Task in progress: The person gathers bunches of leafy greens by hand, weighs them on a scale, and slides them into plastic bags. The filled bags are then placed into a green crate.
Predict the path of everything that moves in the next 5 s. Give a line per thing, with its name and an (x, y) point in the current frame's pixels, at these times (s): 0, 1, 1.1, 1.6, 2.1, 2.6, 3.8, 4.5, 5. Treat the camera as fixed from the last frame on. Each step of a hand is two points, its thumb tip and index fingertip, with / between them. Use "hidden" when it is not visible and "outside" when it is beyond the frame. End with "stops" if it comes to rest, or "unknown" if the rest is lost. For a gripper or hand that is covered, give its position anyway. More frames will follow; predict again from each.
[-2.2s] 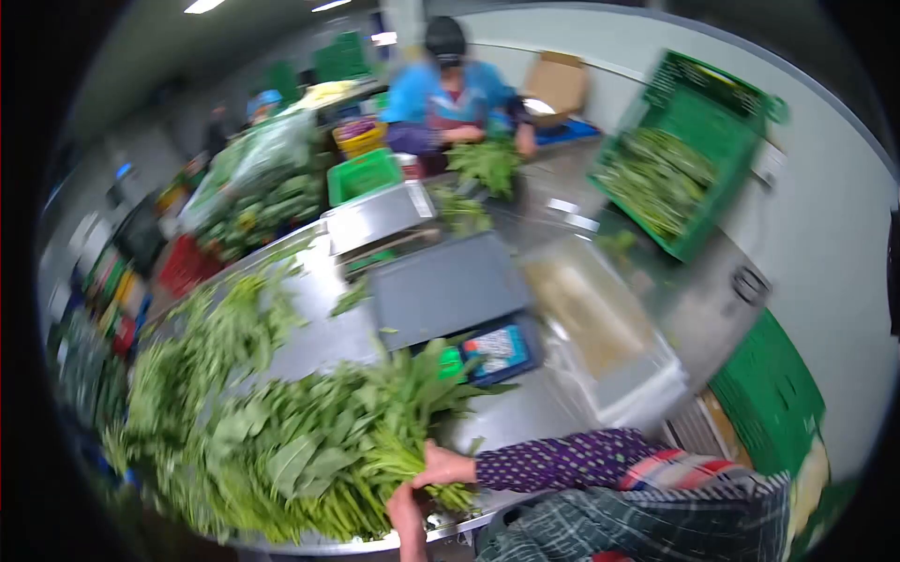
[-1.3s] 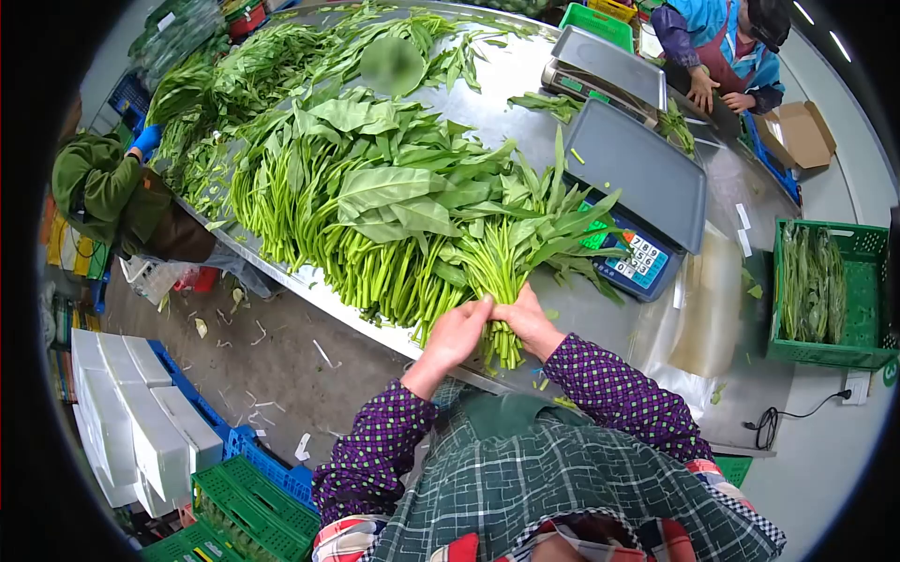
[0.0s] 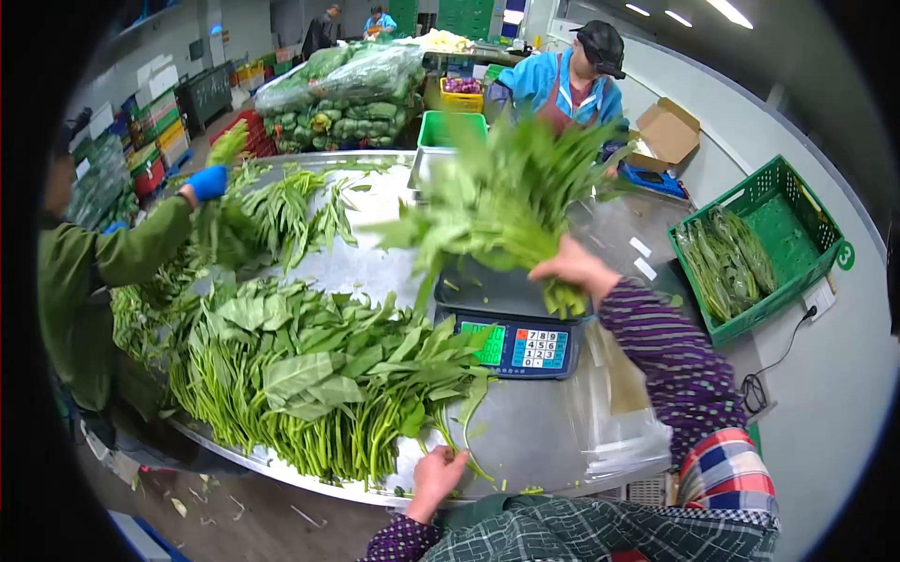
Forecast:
large bunch of leafy greens: (513, 211) (501, 253) (501, 253) (501, 253) (501, 253) (487, 244) (506, 237) (513, 231) (495, 240)
small bunch of leafy stalks: (453, 421) (439, 350) (385, 328) (421, 339) (446, 337) (414, 268) (437, 410) stops
left hand: (467, 452)/(451, 455) (441, 369)/(437, 371) (388, 354)/(389, 359) (424, 356)/(429, 354) (446, 339)/(455, 341) (430, 266)/(438, 284) (469, 282)/(469, 275) (470, 291)/(467, 284) (385, 339)/(390, 355)
right hand: (533, 277)/(539, 243) (503, 435)/(501, 416) (507, 435)/(506, 418) (485, 311)/(488, 311) (469, 337)/(480, 333) (500, 275)/(507, 253) (528, 272)/(540, 253) (539, 263)/(542, 254) (505, 291)/(519, 257)

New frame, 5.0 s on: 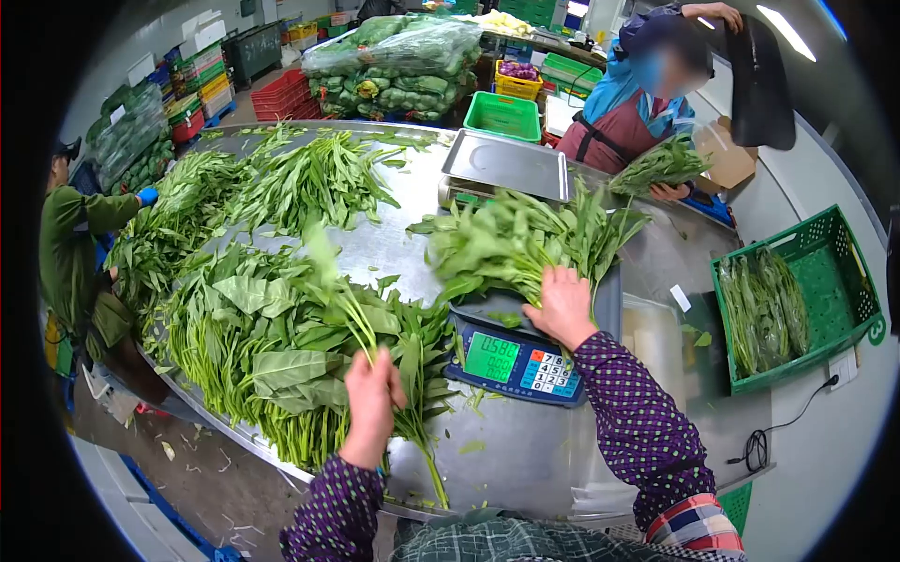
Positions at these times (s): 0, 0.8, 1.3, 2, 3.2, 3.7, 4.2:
large bunch of leafy greens: (527, 246) (532, 244) (530, 251) (554, 288) (569, 255) (589, 243) (605, 237)
left hand: (382, 347)/(385, 364) (446, 245)/(454, 233) (346, 130)/(348, 123) (412, 403)/(429, 379) (568, 289)/(527, 305) (575, 273)/(574, 265) (573, 293)/(572, 270)
right hand: (528, 307)/(550, 272) (541, 317)/(560, 280) (536, 326)/(560, 279) (545, 465)/(567, 428) (569, 325)/(584, 297) (584, 262)/(571, 260) (574, 291)/(571, 261)

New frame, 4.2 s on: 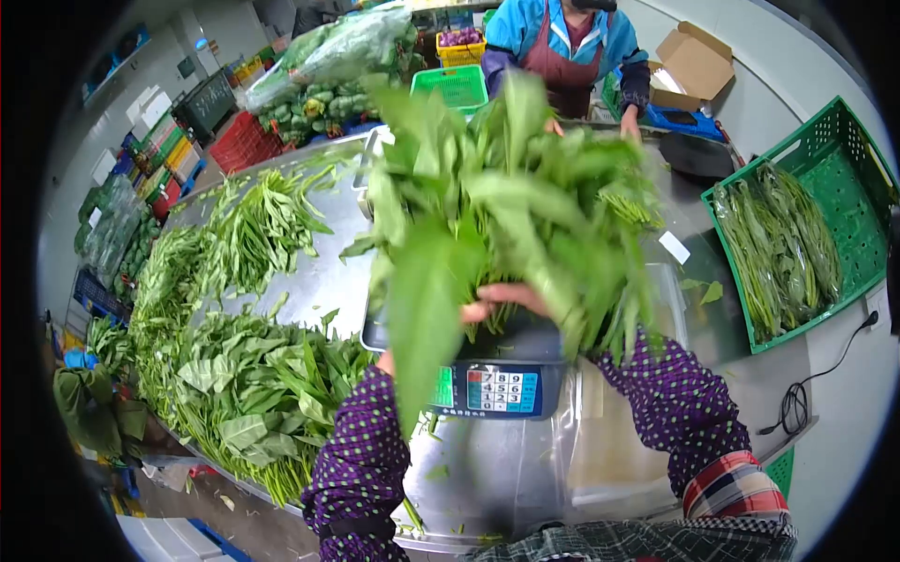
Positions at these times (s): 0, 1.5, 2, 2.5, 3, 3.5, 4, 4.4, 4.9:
large bunch of leafy greens: (503, 225) (669, 391) (650, 406) (642, 414) (643, 460) (607, 502) (622, 535) (693, 542) (701, 547)
curled translucent tan plastic sheet: (613, 400) (613, 400) (613, 400) (632, 371) (638, 411) (603, 458) (622, 498) (675, 515) (686, 529)
clear plastic bag: hidden hidden hidden hidden hidden hidden hidden (639, 424) (639, 401)
left hand: (482, 306)/(479, 274) (653, 379)/(649, 360) (648, 427)/(645, 404) (584, 408)/(564, 403) (610, 435)/(614, 431) (577, 468)/(579, 450) (607, 529)/(600, 479) (632, 529)/(637, 491) (631, 389)/(640, 355)
right hand: (486, 302)/(482, 260) (656, 349)/(662, 340) (622, 276)/(620, 284) (678, 369)/(679, 363) (678, 412)/(651, 435) (625, 468)/(616, 453) (616, 511)/(652, 454) (670, 527)/(715, 478) (669, 559)/(715, 527)

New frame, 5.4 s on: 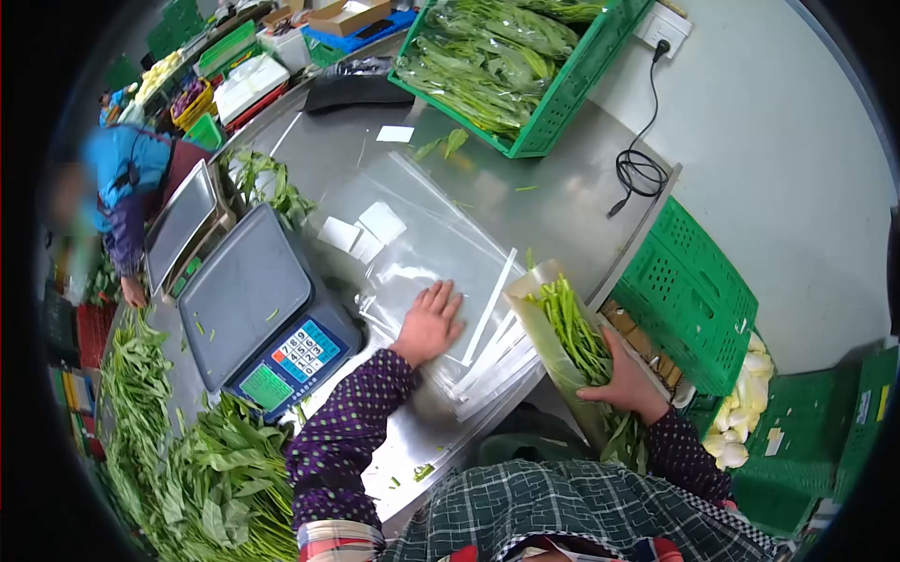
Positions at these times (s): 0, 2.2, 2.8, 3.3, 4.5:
large bunch of leafy greens: (593, 362) (429, 422) (349, 303) (383, 348) (444, 312)
curled translucent tan plastic sheet: (570, 351) (432, 370) (380, 281) (406, 299) (575, 223)
clear plastic bag: (422, 274) (422, 413) (344, 350) (382, 383) (438, 319)
left hand: (458, 322)/(458, 295) (416, 479)/(412, 449) (211, 433)/(151, 341) (293, 380)/(286, 352) (272, 287)/(254, 322)
right hand: (582, 394)/(606, 325) (507, 464)/(475, 446) (455, 287)/(372, 208) (366, 413)/(361, 355) (546, 244)/(496, 185)

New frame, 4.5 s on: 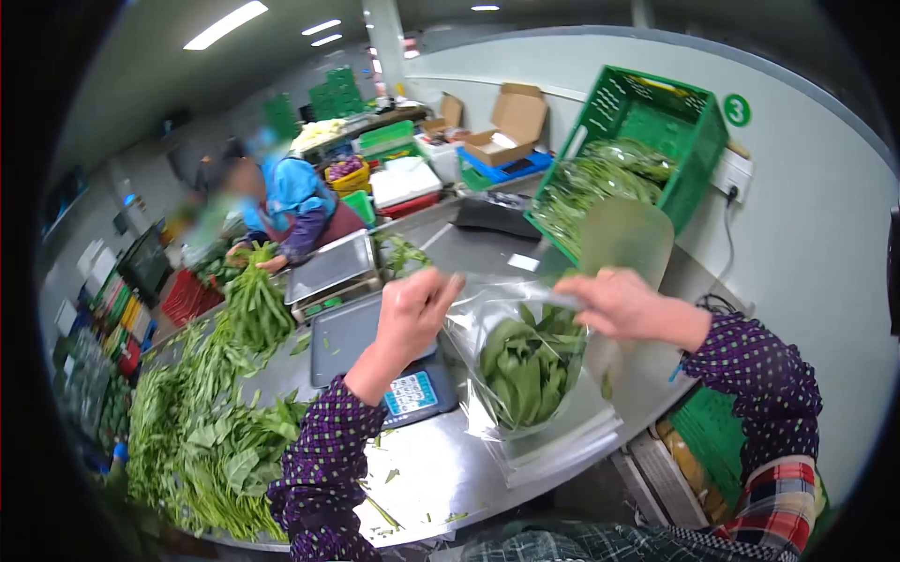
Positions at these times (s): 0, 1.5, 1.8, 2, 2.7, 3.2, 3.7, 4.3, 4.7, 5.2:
large bunch of leafy greens: (527, 365) (519, 469) (518, 467) (519, 463) (519, 461) (496, 429) (491, 401) (524, 133) (495, 212) (511, 155)
clear plastic bag: (523, 358) (528, 489) (525, 492) (523, 481) (519, 461) (496, 431) (492, 401) (523, 126) (493, 206) (510, 150)
left hand: (458, 296)/(443, 307) outside (472, 561)/(468, 553) (500, 546)/(513, 533) (473, 508)/(460, 505) (420, 460)/(424, 467) (459, 389)/(479, 381) (507, 243)/(484, 231) (489, 240)/(475, 235) (521, 183)/(516, 180)
right hand: (588, 323)/(564, 284) outside (632, 542)/(631, 512) (587, 515)/(577, 508) (584, 467)/(590, 473) (548, 409)/(550, 378) (509, 485)/(554, 412) (568, 165)/(565, 134) (560, 188)/(542, 166) (636, 171)/(636, 175)

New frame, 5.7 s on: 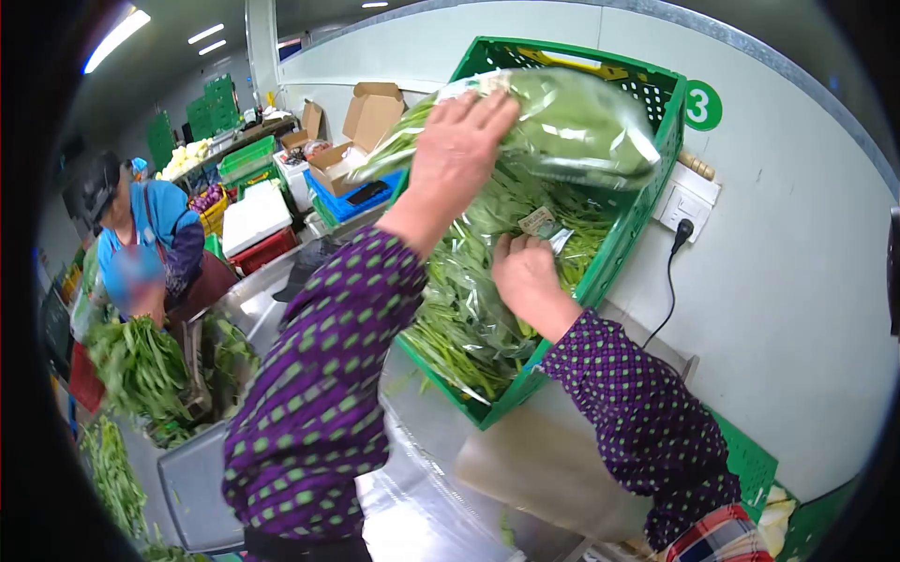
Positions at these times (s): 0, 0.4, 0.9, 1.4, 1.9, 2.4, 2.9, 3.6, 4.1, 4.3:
large bunch of leafy greens: (520, 129) (539, 193) (490, 210) (490, 210) (490, 210) (490, 210) (490, 210) (490, 210) hidden hidden
curled translucent tan plastic sheet: (548, 471) (548, 471) (543, 480) (547, 437) (526, 439) (384, 530) (384, 530) (384, 530) hidden hidden
clear plastic bag: (520, 129) (539, 193) (490, 210) (490, 210) (490, 210) (490, 210) (490, 210) (490, 210) hidden hidden
clear bag filled with greens: (534, 225) (528, 256) (475, 248) (475, 248) (475, 248) (475, 248) (475, 248) (475, 248) hidden hidden
left hand: (485, 136)/(505, 96) (502, 202)/(499, 163) outside outside outside outside outside outside outside outside
right hand: (510, 263)/(511, 240) (509, 267)/(512, 257) (495, 530)/(484, 479) (605, 462)/(625, 453) (628, 476)/(629, 463) outside outside outside outside outside

